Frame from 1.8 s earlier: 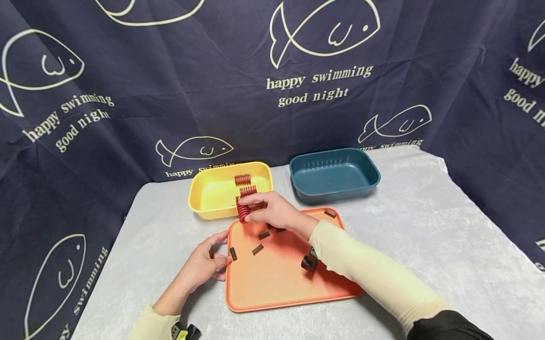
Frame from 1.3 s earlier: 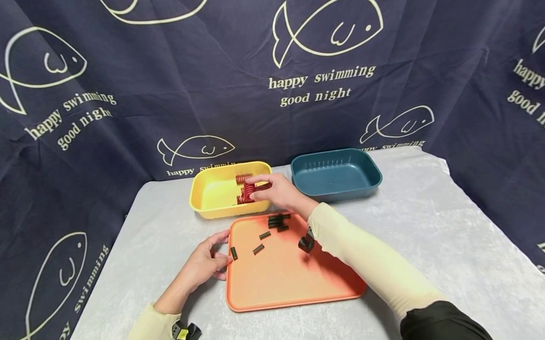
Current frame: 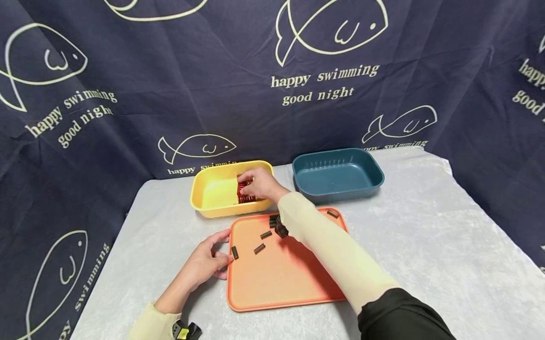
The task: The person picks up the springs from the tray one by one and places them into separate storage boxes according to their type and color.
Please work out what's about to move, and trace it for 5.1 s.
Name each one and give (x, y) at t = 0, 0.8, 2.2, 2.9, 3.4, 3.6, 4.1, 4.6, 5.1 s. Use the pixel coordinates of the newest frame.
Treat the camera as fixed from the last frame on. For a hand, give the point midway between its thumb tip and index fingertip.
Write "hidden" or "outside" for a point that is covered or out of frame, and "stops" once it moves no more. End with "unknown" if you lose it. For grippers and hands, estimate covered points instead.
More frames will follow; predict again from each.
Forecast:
small dark green spring: (286, 216) (286, 216) (286, 216) (288, 216) (289, 218) (288, 218) (293, 220) (297, 206) (315, 176)
right hand: (244, 187) (264, 182) (286, 216) (294, 215) (294, 220) (295, 220) (301, 218) (307, 204) (325, 174)

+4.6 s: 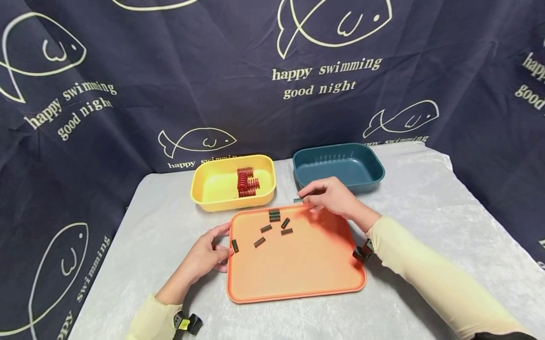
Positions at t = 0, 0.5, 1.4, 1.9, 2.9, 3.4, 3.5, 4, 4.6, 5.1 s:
small dark green spring: (298, 200) (316, 171) (333, 176) hidden hidden hidden hidden hidden hidden hidden
small dark green spring: hidden (333, 208) (333, 208) (333, 208) (333, 208) (331, 208) (330, 210) (330, 212) (337, 195) (335, 176)
right hand: (307, 199) (326, 169) (342, 174) (334, 171) (340, 200) (336, 209) (335, 211) (336, 211) (344, 197) (342, 176)

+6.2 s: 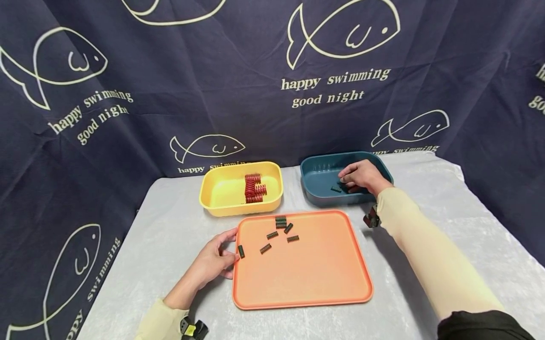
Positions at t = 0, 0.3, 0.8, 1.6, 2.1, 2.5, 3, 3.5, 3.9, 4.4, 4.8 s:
small dark green spring: (289, 228) (289, 228) (289, 228) (289, 228) (289, 228) (288, 228) (289, 229) (296, 220) (302, 201) (322, 175) (328, 175)
right hand: (347, 179) (342, 175) (328, 181) (301, 219) (297, 223) (294, 228) (296, 230) (304, 220) (311, 200) (331, 172) (336, 173)

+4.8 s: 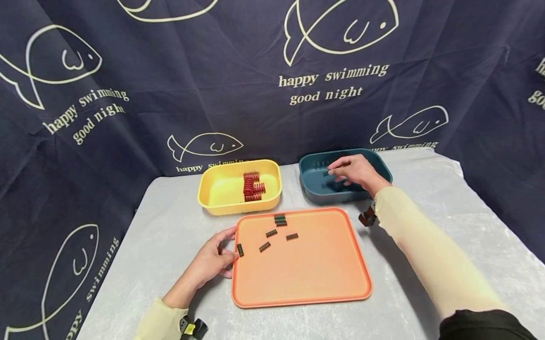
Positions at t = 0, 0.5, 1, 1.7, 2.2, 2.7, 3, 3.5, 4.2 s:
small dark green spring: (327, 173) (335, 182) hidden hidden hidden hidden hidden hidden hidden
small dark green spring: (292, 236) (292, 236) (292, 236) (292, 236) (292, 236) (291, 237) (290, 236) (293, 218) (320, 171)
right hand: (335, 171) (340, 180) (331, 173) (306, 208) (296, 233) (294, 240) (293, 238) (298, 218) (325, 174)

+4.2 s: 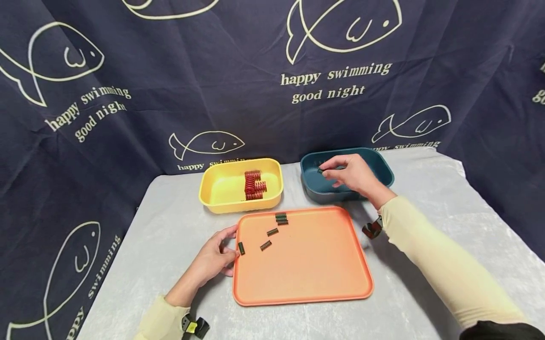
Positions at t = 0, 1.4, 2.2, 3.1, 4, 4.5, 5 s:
small dark green spring: (283, 223) (283, 223) (283, 223) (282, 224) (287, 224) (298, 197) (320, 173)
right hand: (327, 173) (345, 175) (302, 197) (286, 224) (293, 222) (305, 197) (328, 171)

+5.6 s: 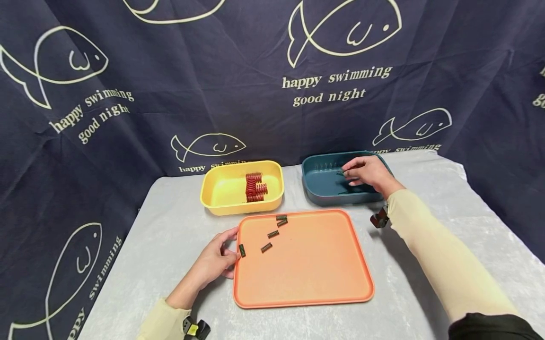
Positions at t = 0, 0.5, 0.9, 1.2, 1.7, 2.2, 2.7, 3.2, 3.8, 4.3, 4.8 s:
small dark green spring: (341, 173) (346, 183) hidden hidden hidden hidden hidden hidden hidden hidden hidden
small dark green spring: (282, 223) (282, 223) (282, 223) (282, 223) (282, 223) (282, 223) (283, 226) (286, 226) (298, 202) (316, 171) (337, 161)
right hand: (349, 172) (354, 178) (348, 172) (333, 175) (302, 202) (287, 222) (288, 228) (292, 224) (305, 202) (324, 172) (344, 163)

